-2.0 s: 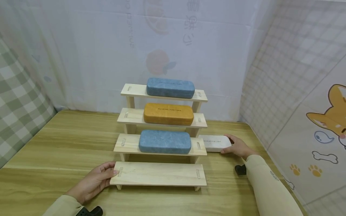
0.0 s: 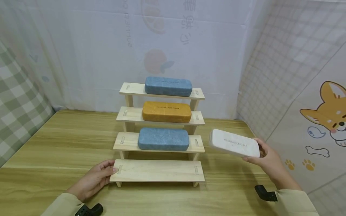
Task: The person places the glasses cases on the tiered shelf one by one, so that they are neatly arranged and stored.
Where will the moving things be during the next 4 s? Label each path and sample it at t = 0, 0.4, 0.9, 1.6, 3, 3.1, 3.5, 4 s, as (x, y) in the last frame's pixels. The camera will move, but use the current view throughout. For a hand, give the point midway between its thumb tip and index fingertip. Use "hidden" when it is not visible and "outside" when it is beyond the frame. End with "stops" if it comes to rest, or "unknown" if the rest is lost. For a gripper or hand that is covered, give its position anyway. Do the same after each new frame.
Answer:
white glasses case: (235, 143) (231, 150) (217, 164) (192, 168) (165, 167) stops
right hand: (251, 148) (248, 154) (236, 166) (211, 171) (182, 169) stops

